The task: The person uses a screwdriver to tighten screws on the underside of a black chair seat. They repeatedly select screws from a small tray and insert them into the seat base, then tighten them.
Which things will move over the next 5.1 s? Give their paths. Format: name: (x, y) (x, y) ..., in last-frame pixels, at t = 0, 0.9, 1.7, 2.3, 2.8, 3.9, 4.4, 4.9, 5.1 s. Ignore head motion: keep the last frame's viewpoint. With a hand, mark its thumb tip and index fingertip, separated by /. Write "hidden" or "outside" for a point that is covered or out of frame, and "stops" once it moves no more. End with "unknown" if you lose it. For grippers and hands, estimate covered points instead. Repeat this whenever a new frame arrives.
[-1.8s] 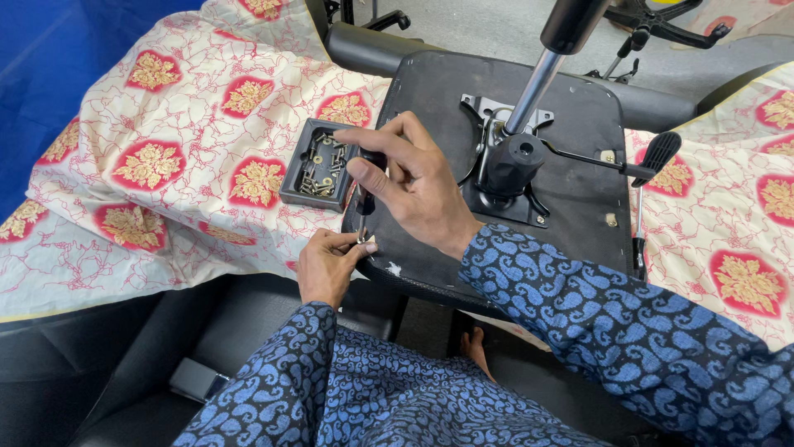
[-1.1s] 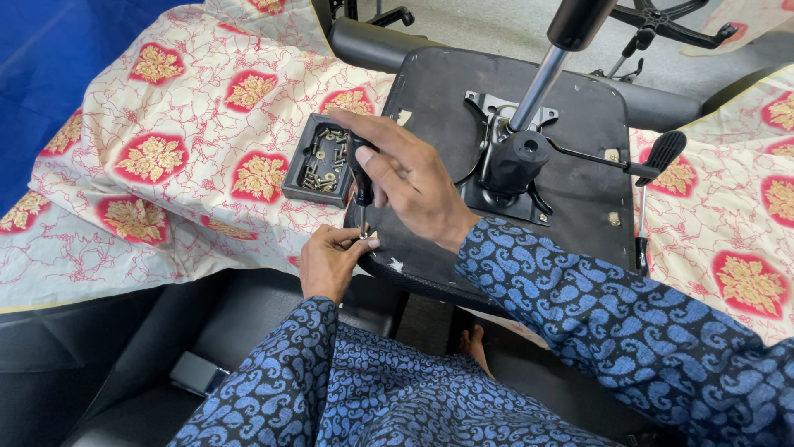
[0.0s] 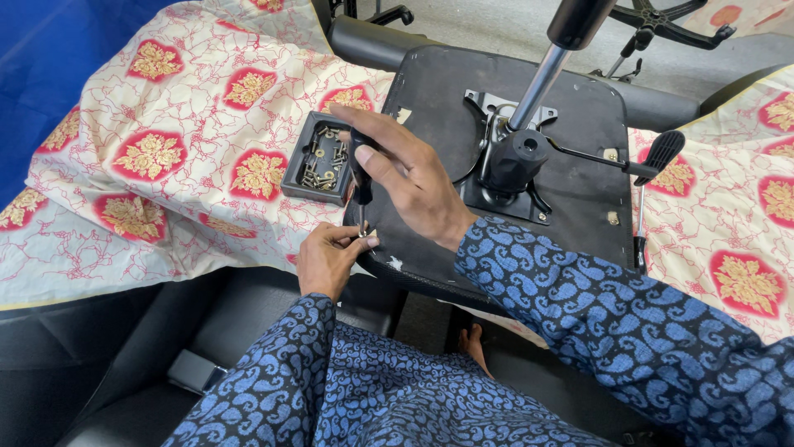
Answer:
right hand: (356, 150)/(340, 113) (338, 173)/(330, 136) (352, 153)/(334, 112) (347, 157)/(334, 109) (356, 151)/(338, 114) (345, 166)/(329, 126) (349, 167)/(329, 128) (334, 172)/(318, 134) (348, 161)/(329, 119)

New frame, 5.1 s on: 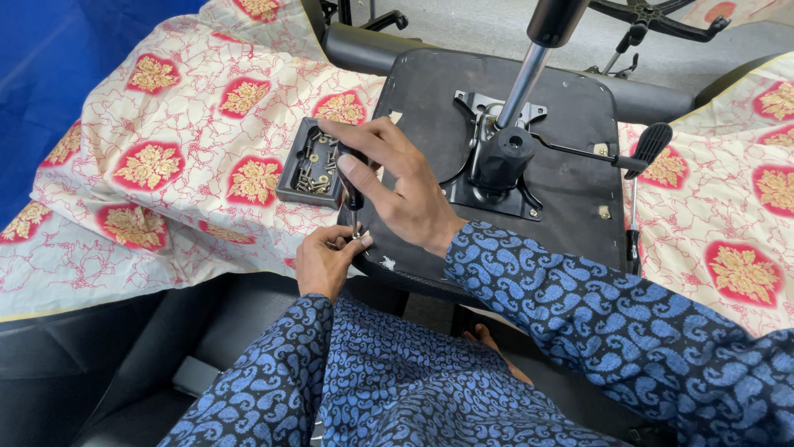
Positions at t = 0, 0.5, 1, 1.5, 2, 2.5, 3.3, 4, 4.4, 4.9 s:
right hand: (344, 166)/(325, 126) (343, 167)/(322, 131) (344, 170)/(327, 128) (340, 170)/(327, 136) (342, 175)/(335, 136) (353, 170)/(346, 140) (345, 153)/(328, 114) (343, 163)/(340, 131) (345, 157)/(334, 112) (347, 146)/(339, 103)

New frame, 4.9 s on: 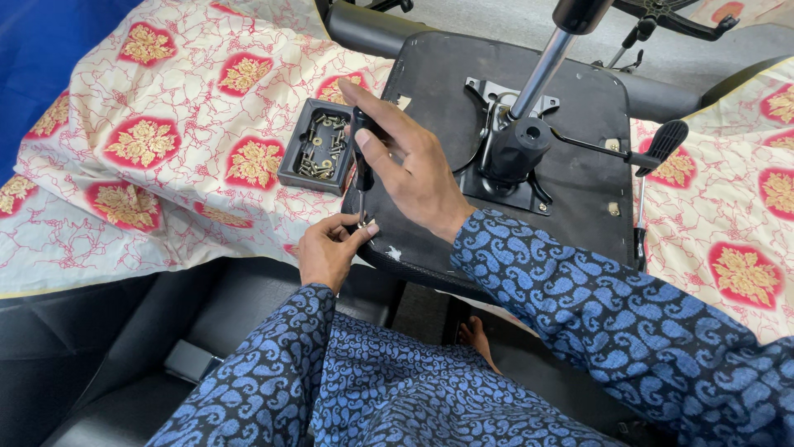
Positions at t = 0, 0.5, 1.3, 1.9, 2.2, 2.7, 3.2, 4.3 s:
right hand: (354, 132)/(346, 84) (360, 136)/(348, 86) (344, 149)/(339, 119) (350, 140)/(339, 114) (360, 130)/(336, 92) (352, 132)/(335, 90) (355, 128)/(331, 112) (339, 152)/(326, 127)

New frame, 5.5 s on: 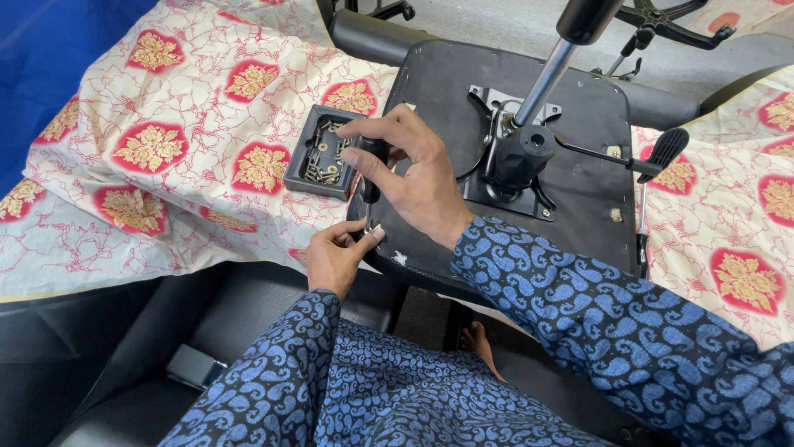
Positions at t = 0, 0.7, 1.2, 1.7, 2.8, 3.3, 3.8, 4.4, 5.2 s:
right hand: (346, 158)/(342, 133) (353, 151)/(344, 131) (352, 156)/(347, 135) (359, 153)/(344, 115) (370, 148)/(349, 112) (367, 144)/(345, 117) (352, 159)/(344, 134) (354, 164)/(347, 132) (377, 136)/(358, 92)

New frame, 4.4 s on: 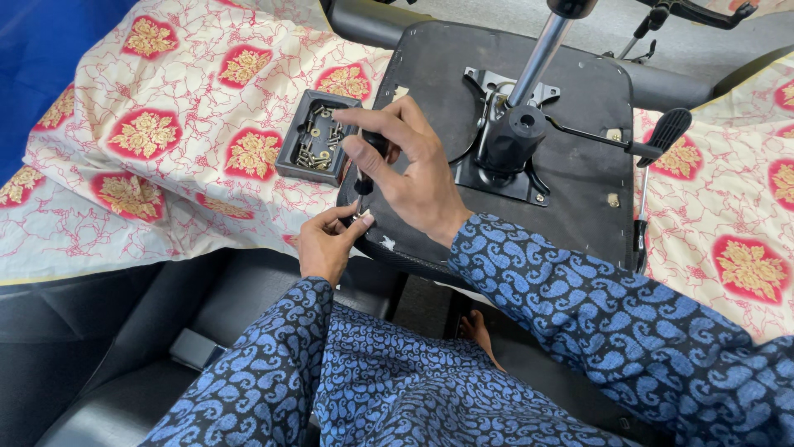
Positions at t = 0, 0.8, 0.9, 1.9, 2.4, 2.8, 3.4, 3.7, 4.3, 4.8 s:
left hand: (370, 220)/(357, 209) (370, 222)/(357, 211) (370, 222)/(358, 212) (375, 226)/(363, 213) (377, 227)/(365, 216) (376, 227)/(364, 218) (364, 236)/(363, 213) stops
right hand: (349, 152)/(342, 119) (373, 123)/(353, 77) (367, 124)/(349, 82) (363, 123)/(343, 116) (355, 138)/(351, 120) (361, 132)/(347, 88) (361, 136)/(341, 85) (345, 145)/(340, 116) (363, 135)/(348, 87) (363, 128)/(347, 83)

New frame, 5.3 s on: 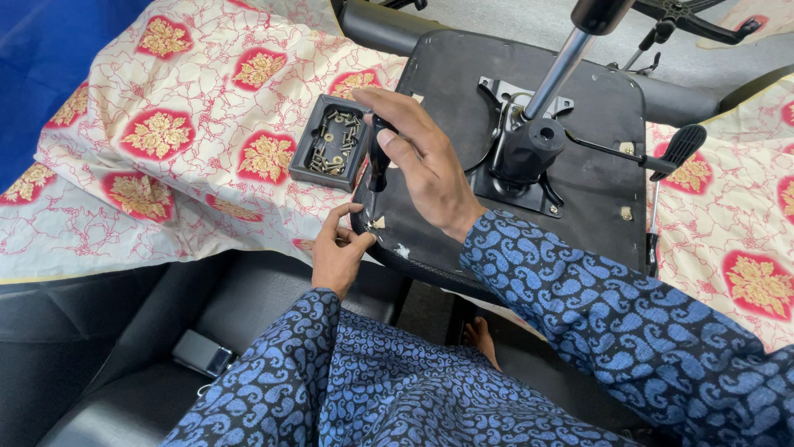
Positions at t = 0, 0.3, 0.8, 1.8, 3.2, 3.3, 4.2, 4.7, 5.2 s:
right hand: (380, 134)/(360, 100) (361, 145)/(351, 119) (382, 133)/(375, 78) (384, 138)/(363, 99) (381, 148)/(368, 100) (369, 152)/(356, 122) (369, 148)/(363, 123) (375, 140)/(368, 102) (383, 142)/(370, 97)

